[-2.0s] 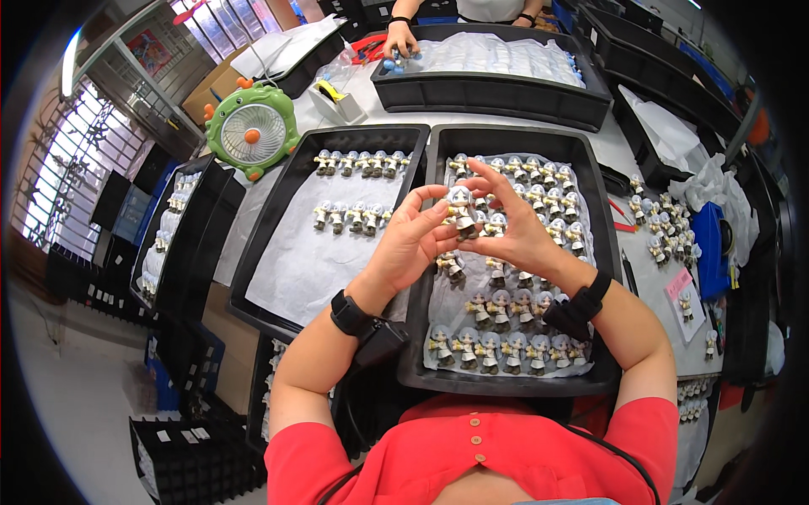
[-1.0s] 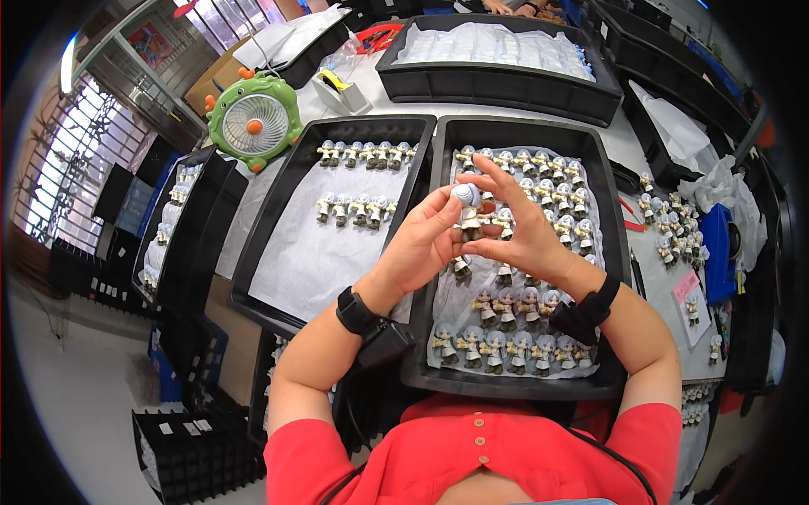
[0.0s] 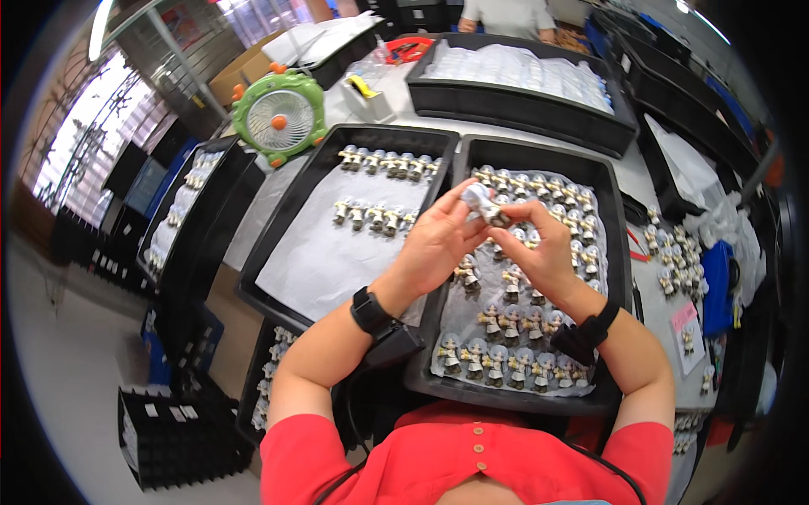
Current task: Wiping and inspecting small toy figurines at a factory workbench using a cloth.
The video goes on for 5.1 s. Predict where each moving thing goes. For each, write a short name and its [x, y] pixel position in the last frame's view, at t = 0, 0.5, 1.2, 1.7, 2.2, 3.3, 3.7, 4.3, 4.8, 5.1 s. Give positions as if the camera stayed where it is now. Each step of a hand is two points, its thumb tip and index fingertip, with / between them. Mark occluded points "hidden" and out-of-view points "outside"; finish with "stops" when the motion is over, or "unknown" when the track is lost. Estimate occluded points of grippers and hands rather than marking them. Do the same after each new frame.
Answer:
white-haired toy figurine: [484, 206] [373, 162] [334, 201] [333, 203] stops
white-haired toy figurine: [468, 275] [468, 275] [468, 275] [473, 269] [498, 219] [491, 220] stops
left hand: [468, 203]/[480, 181] [378, 170]/[374, 156] [333, 201]/[330, 187] [379, 139]/[381, 127] [479, 216]/[484, 190] [478, 220]/[480, 196] [477, 220]/[483, 200] [487, 228]/[499, 203] [482, 219]/[506, 202] [478, 214]/[503, 204]
right hand: [497, 235]/[508, 213] [495, 238]/[495, 222] [494, 243]/[491, 231] [482, 291]/[474, 249] [492, 253]/[507, 194] [489, 258]/[504, 194] [489, 254]/[507, 193] [487, 257]/[502, 195] [485, 260]/[505, 189] [484, 264]/[496, 196]

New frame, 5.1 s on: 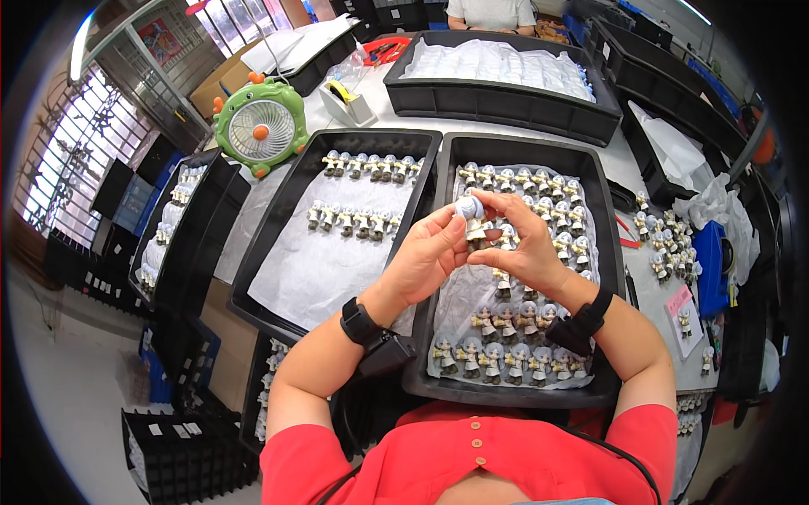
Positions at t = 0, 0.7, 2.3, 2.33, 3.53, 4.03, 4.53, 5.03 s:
white-haired toy figurine: [474, 222] [461, 210] hidden hidden [312, 210] [305, 212] stops
white-haired toy figurine: hidden hidden [484, 243] [484, 243] [484, 243] [491, 233] [476, 221] [474, 223]
left hand: [461, 214]/[486, 201] [463, 211]/[464, 188] [304, 206]/[305, 192] [304, 206]/[305, 193] [335, 225]/[313, 219] [442, 197]/[443, 180] [467, 226]/[465, 195] [468, 227]/[460, 208]
right hand: [471, 263]/[478, 194] [481, 240]/[487, 217] [485, 237]/[481, 229] [484, 237]/[481, 229] [488, 241]/[486, 234] [493, 252]/[488, 212] [480, 252]/[482, 185] [476, 258]/[490, 175]

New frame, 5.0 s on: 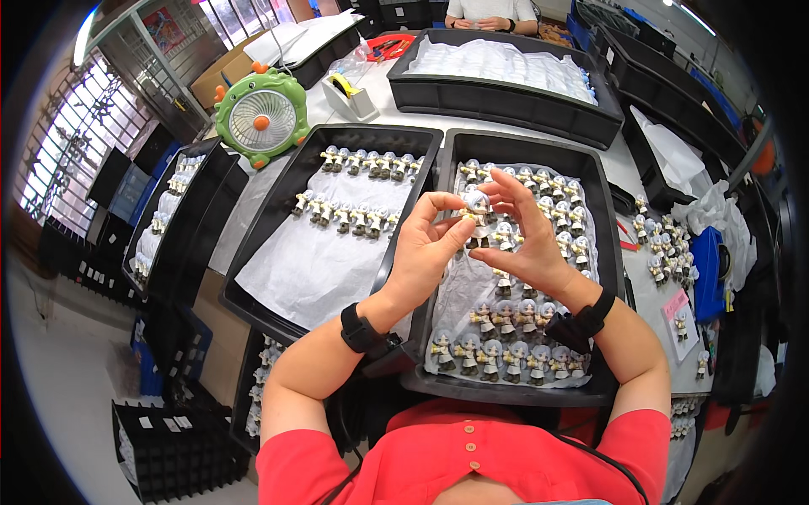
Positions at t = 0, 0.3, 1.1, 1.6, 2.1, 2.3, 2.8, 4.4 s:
left hand: [470, 223]/[463, 203] [466, 221]/[461, 204] [463, 219]/[465, 206] [470, 221]/[485, 204] [463, 212]/[484, 197] [459, 212]/[472, 194] [453, 204]/[465, 190] [279, 247]/[279, 240]
right hand: [476, 254]/[494, 171] [478, 255]/[496, 167] [473, 257]/[483, 186] [474, 255]/[485, 182] [473, 262]/[492, 174] [473, 254]/[489, 191] [475, 252]/[494, 225] [481, 240]/[479, 231]

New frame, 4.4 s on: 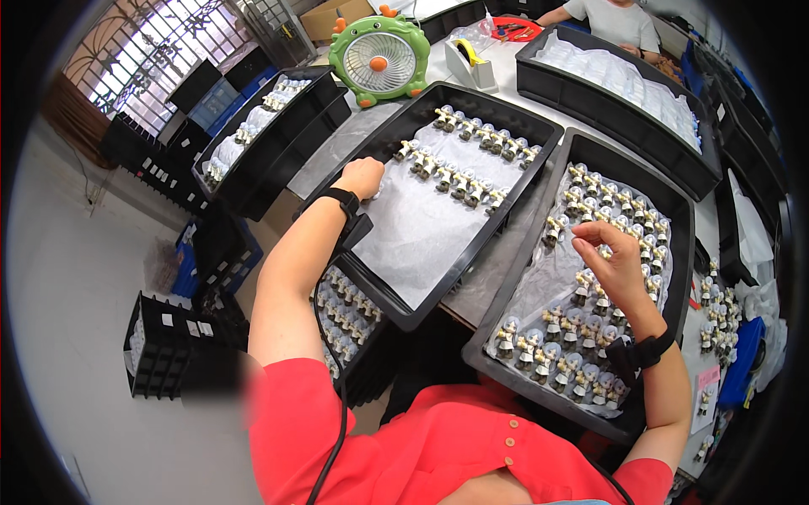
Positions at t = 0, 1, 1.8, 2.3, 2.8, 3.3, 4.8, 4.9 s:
left hand: [368, 187]/[369, 180] [348, 226]/[337, 221] [357, 240]/[339, 225] [424, 168]/[420, 171] [432, 170]/[427, 173] [444, 176]/[440, 181] [575, 215]/[574, 197] [578, 221]/[577, 202]

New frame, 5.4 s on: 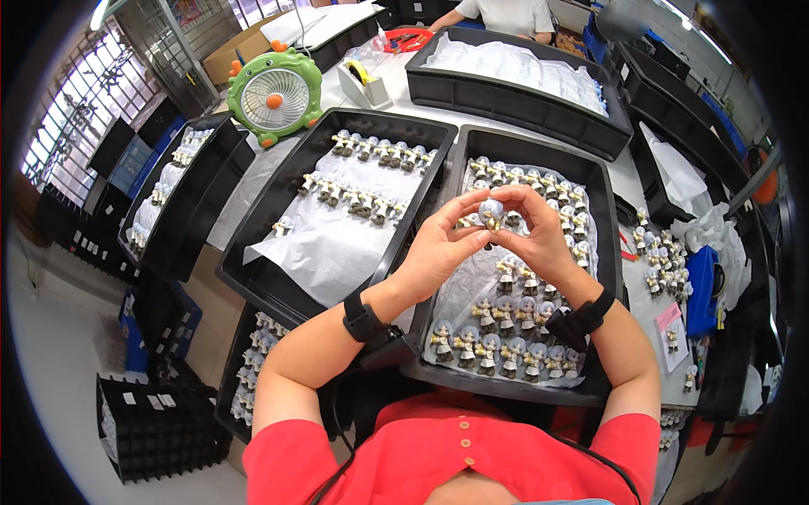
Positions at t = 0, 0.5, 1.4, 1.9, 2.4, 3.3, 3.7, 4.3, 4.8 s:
white-haired toy figurine: [490, 220] [484, 214] [480, 227] [469, 218] [330, 223] [381, 262] [369, 265] [369, 265] [393, 262]
black plastic tray: [339, 220] [339, 220] [339, 220] [339, 220] [339, 220] [339, 220] [339, 220] [330, 236] [337, 231]
left hand: [493, 233]/[486, 190] [475, 216]/[473, 186] [478, 212]/[495, 197] [467, 201]/[481, 191] [345, 230]/[339, 222] [390, 275]/[386, 244] [295, 347]/[307, 289] [322, 332]/[328, 302] [396, 265]/[393, 243]
right hand: [489, 232]/[498, 196] [481, 252]/[499, 176] [478, 257]/[495, 181] [481, 257]/[503, 173] [490, 238]/[495, 179] [499, 231]/[493, 215] [496, 234]/[488, 219] [496, 232]/[491, 219] [503, 230]/[498, 217]

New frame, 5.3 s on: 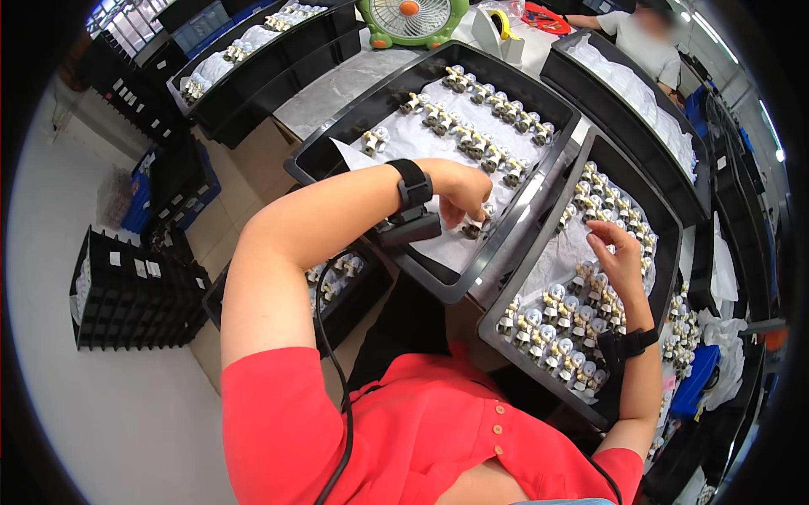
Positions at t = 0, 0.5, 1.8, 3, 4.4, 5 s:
white-haired toy figurine: [478, 221] [478, 222] [505, 218] stops
left hand: [476, 220]/[478, 202] [474, 218]/[492, 205] [606, 234]/[605, 197] [597, 210]/[598, 206] [597, 197]/[608, 201] [603, 235]/[614, 197]
right hand: [594, 237]/[593, 224] [601, 241]/[601, 227] [586, 249]/[647, 196] [588, 252]/[650, 195] [586, 246]/[618, 209] [591, 242]/[640, 203]

